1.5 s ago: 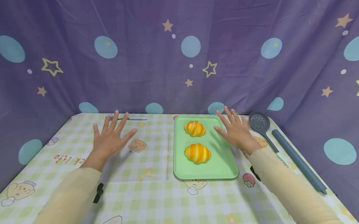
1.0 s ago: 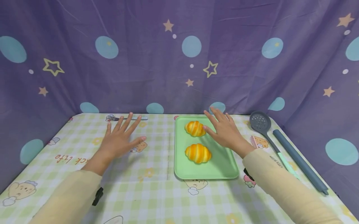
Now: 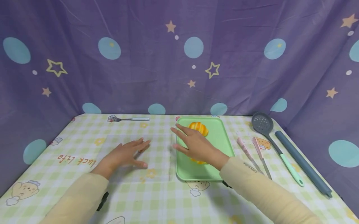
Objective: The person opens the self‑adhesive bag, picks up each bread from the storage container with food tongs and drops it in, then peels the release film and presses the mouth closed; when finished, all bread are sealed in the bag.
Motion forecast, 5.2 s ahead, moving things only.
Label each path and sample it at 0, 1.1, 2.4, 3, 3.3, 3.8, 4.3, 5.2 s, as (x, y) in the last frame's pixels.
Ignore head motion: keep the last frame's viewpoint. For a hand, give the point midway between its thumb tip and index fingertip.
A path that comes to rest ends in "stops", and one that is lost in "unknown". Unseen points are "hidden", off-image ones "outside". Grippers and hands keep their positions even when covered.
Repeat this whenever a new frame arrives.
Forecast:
left hand: (145, 153) (134, 154) (133, 154) (135, 154) (134, 154) (133, 154) (132, 151) (127, 151)
right hand: (168, 138) (153, 152) (153, 158) stops

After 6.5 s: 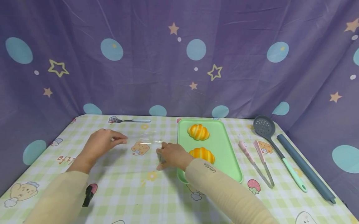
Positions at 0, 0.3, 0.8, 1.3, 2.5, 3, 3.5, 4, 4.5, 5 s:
right hand: (153, 161) (154, 161) (154, 161) (154, 161) (153, 161) (153, 158) (163, 148) (177, 142) (199, 135) (225, 136)

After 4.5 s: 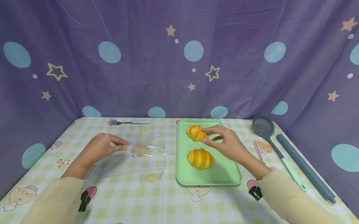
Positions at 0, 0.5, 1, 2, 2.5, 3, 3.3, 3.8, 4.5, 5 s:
pink-tipped food tongs: (259, 161) (259, 161) (259, 161) (259, 161) (257, 161) (257, 161) (256, 161) (257, 156) (256, 146) (248, 140)
right hand: (197, 136) (223, 137) (243, 140) (252, 153) (250, 160) (252, 163) (253, 164) (253, 157) (248, 147) (240, 142)

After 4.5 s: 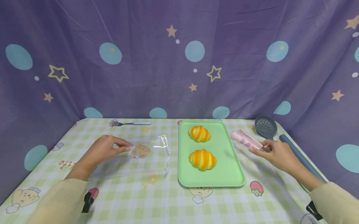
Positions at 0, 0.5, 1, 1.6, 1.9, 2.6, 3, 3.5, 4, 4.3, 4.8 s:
striped orange croissant: (203, 160) (203, 160) (203, 160) (203, 160) (203, 160) (202, 159) (202, 159) (201, 159) (186, 154) (173, 152) (155, 154)
pink-tipped food tongs: (259, 147) (251, 141) (238, 143) (231, 151) (230, 152) (227, 151) (228, 152) (229, 154) (214, 152) (199, 149) (180, 149)
right hand: (251, 148) (242, 143) (229, 146) (223, 154) (223, 156) (220, 156) (220, 156) (220, 157) (207, 154) (194, 152) (174, 152)

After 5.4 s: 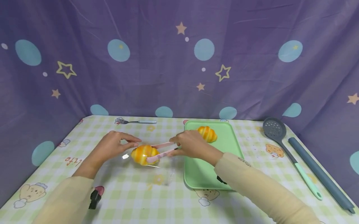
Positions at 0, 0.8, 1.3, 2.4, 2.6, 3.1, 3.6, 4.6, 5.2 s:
striped orange croissant: (145, 155) (142, 158) (137, 159) (137, 164) stops
pink-tipped food tongs: (171, 149) (167, 150) (162, 148) (169, 146) (173, 144) (192, 140) (213, 132) (232, 131) (229, 133)
right hand: (165, 150) (161, 152) (158, 151) (164, 148) (170, 147) (186, 142) (207, 134) (225, 132) (223, 135)

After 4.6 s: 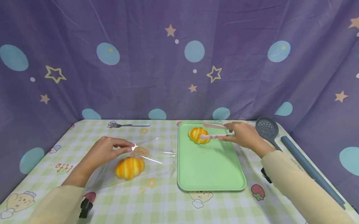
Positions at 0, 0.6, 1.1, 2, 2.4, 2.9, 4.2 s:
striped orange croissant: (199, 136) (199, 136) (199, 136) (199, 136) (197, 138) (184, 141) (147, 148)
pink-tipped food tongs: (224, 132) (222, 134) (222, 134) (221, 133) (221, 137) (212, 138) (173, 142)
right hand: (218, 133) (216, 135) (216, 135) (215, 135) (214, 138) (204, 140) (165, 142)

